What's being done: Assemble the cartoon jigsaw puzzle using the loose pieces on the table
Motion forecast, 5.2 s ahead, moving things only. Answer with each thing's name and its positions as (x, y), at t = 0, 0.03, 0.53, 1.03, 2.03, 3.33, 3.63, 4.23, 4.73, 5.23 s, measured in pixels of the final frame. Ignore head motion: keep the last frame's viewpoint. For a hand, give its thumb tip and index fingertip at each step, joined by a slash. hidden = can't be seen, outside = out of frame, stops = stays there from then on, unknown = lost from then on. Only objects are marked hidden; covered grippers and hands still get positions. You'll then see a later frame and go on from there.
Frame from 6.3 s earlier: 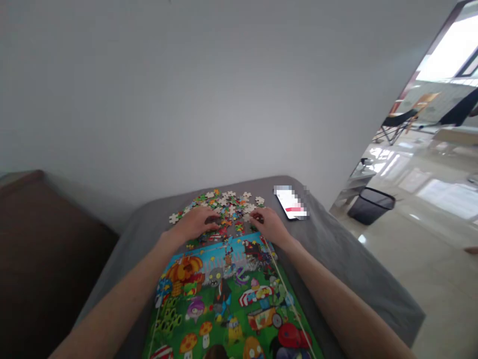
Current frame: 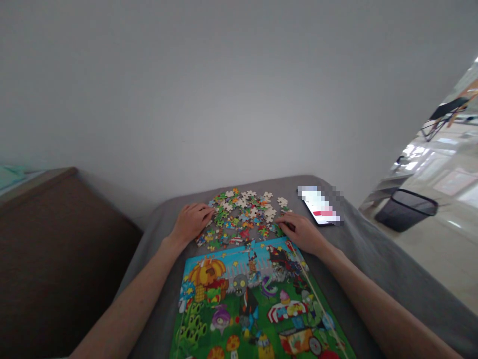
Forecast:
white-backed blue puzzle piece: hidden hidden hidden hidden hidden (274, 213) (267, 222) hidden hidden hidden
left hand: (213, 215)/(215, 214) (213, 215)/(215, 213) (208, 213)/(210, 215) (204, 218)/(206, 219) unknown
right hand: (282, 225)/(274, 227) (282, 225)/(274, 227) (282, 225)/(275, 226) (282, 225)/(275, 226) (281, 223)/(273, 225) (277, 217)/(274, 215) (275, 219)/(272, 220) (277, 220)/(272, 212) (271, 219)/(269, 221) (269, 220)/(269, 217)

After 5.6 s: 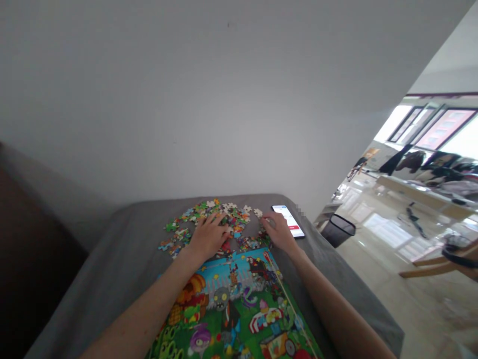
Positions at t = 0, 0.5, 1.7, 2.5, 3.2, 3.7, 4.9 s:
left hand: (229, 232)/(229, 232) (232, 226)/(231, 227) (229, 229)/(234, 228) (227, 229)/(233, 227) (223, 228)/(228, 227) (224, 229)/(227, 227) (236, 237)/(238, 236)
right hand: (263, 219)/(260, 219) (257, 207)/(254, 210) (262, 221)/(260, 223) (249, 216)/(247, 210) (249, 208)/(247, 213) (244, 231)/(242, 223) (257, 214)/(252, 218)

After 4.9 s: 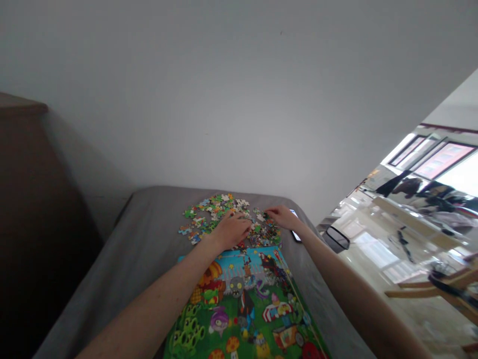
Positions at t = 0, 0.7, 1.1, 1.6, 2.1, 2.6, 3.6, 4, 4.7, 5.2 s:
left hand: (249, 231)/(250, 231) (241, 219)/(246, 215) (250, 230)/(251, 228) (250, 229)/(248, 232) (254, 233)/(252, 232) (250, 232)/(248, 238) (235, 208)/(234, 211) stops
right hand: (268, 212)/(263, 216) (263, 216)/(260, 215) (260, 226)/(256, 225) (262, 224)/(262, 223) (269, 222)/(262, 221) (252, 227)/(247, 223) (250, 212)/(246, 203) (251, 217)/(249, 215) (246, 211)/(248, 214) (243, 205)/(241, 207)

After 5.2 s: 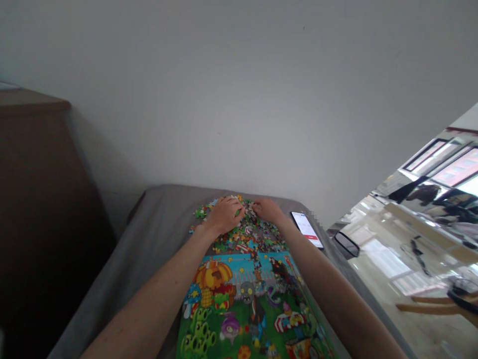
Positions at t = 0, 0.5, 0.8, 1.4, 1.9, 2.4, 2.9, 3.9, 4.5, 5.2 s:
left hand: (245, 210)/(243, 213) (245, 210)/(243, 215) (246, 211)/(243, 215) (245, 209)/(243, 213) (244, 210)/(242, 213) (244, 209)/(242, 213) (238, 205)/(237, 210) (241, 218)/(237, 222) (241, 219)/(237, 222) (220, 184)/(225, 194)
right hand: (253, 207)/(250, 208) (268, 205)/(268, 211) (272, 207)/(270, 210) (254, 211)/(251, 208) (256, 210)/(256, 207) (259, 214)/(258, 214) (257, 218)/(257, 224) (246, 213)/(242, 210) (246, 211)/(244, 214) (239, 203)/(235, 196)

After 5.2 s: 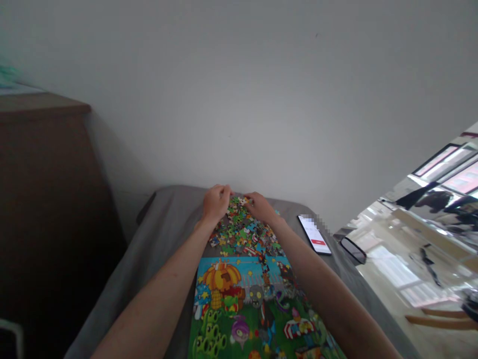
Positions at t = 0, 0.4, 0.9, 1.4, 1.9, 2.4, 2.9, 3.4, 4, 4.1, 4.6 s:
white-backed yellow puzzle piece: hidden hidden hidden hidden (237, 202) (247, 200) (247, 200) hidden hidden hidden hidden
left hand: (228, 186)/(232, 195) (225, 185)/(230, 195) (227, 187)/(232, 198) (228, 188)/(232, 198) (235, 210)/(231, 203) (240, 215)/(241, 217) (230, 208)/(235, 208) (226, 208)/(231, 203) stops
right hand: (245, 205)/(241, 198) (242, 204)/(239, 201) (241, 201)/(238, 201) (240, 207)/(240, 205) (236, 206)/(238, 202) (252, 217)/(248, 219) (247, 210)/(243, 208) (233, 208)/(231, 203) (232, 203)/(231, 198) stops

